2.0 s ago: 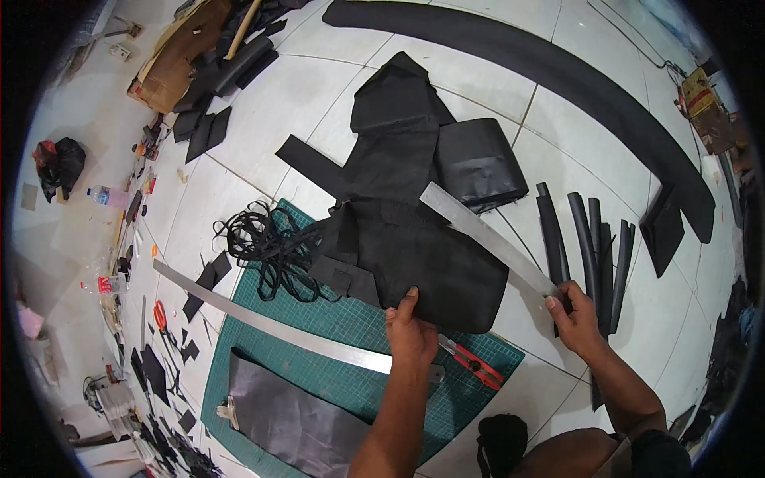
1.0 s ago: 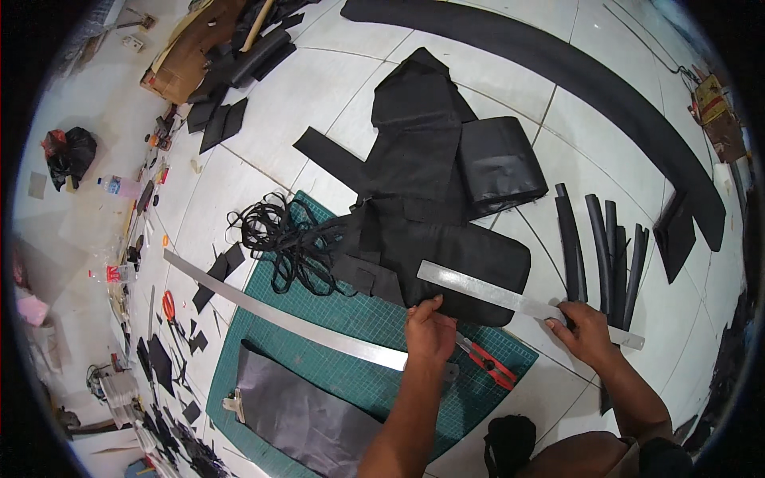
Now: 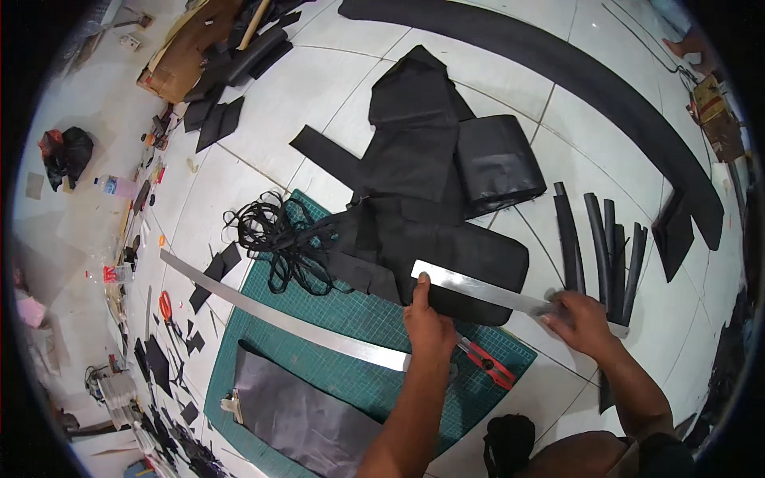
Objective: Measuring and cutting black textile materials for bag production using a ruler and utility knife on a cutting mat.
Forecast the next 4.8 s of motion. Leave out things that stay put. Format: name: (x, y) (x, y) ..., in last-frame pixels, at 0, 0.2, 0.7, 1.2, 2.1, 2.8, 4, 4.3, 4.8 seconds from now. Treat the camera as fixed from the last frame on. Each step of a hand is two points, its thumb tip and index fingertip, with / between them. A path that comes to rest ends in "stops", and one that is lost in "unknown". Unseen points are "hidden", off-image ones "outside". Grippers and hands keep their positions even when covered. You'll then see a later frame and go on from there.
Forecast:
right hand: (544, 319)/(555, 302) (523, 293)/(531, 290) (510, 280)/(511, 293) (510, 281)/(511, 294) (512, 285)/(509, 295) (512, 287)/(512, 295) stops

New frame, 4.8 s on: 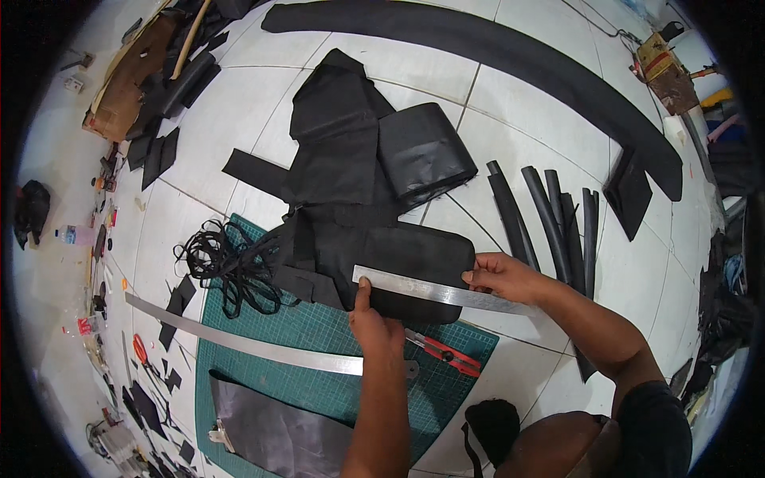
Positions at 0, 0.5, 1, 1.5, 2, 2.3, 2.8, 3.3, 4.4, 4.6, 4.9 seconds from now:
short steel ruler: (467, 299) (467, 299) (468, 300) (473, 298) (481, 257) (458, 251) (439, 228) (425, 214) (415, 212) stops
black fabric bag piece: (351, 214) (352, 213) (352, 214) (352, 215) (337, 222) (332, 225) (328, 226) (328, 224) (333, 220) stops
left hand: (363, 281)/(371, 275) (362, 279)/(370, 273) (363, 281)/(369, 273) (374, 292)/(374, 287) (346, 316)/(343, 321) (334, 314)/(334, 304) (357, 323)/(353, 315) (353, 322)/(355, 313) (354, 321)/(353, 321) (354, 320)/(351, 325) (354, 321)/(350, 329)
right hand: (462, 274)/(465, 285) (462, 275)/(465, 284) (462, 273)/(462, 284) (482, 300)/(488, 308) (478, 260)/(490, 254) (449, 262)/(462, 247) (428, 248)/(437, 229) (412, 243)/(422, 219) (405, 230)/(413, 214) stops

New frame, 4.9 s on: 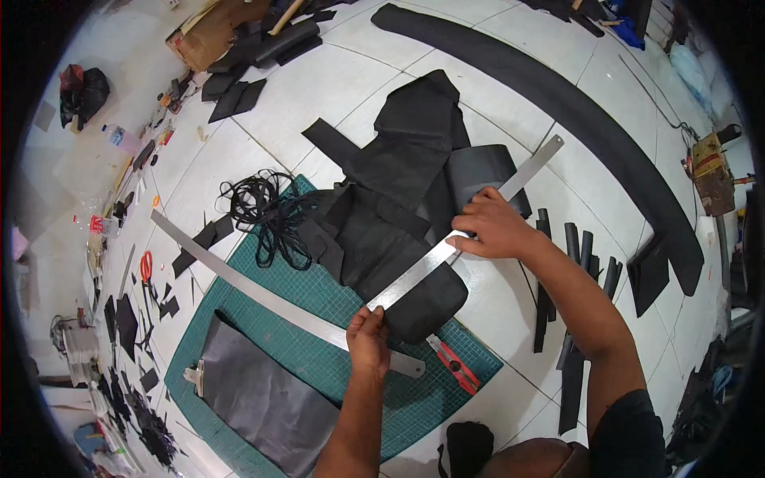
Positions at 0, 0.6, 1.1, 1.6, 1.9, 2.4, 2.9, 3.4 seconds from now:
short steel ruler: (469, 228) (468, 228) (509, 239) (473, 326) (475, 328) (470, 324) stops
left hand: (379, 309)/(373, 315) (380, 307)/(380, 309) (376, 299)/(373, 298) (370, 275)/(377, 288) (382, 277)/(388, 278) (389, 275)/(380, 271) stops
right hand: (454, 242)/(465, 233) (455, 241)/(465, 233) (497, 242)/(513, 239) (466, 321)/(471, 331) (465, 325)/(474, 326) (466, 323)/(474, 328) (462, 298)/(461, 306) (472, 318)/(462, 305)

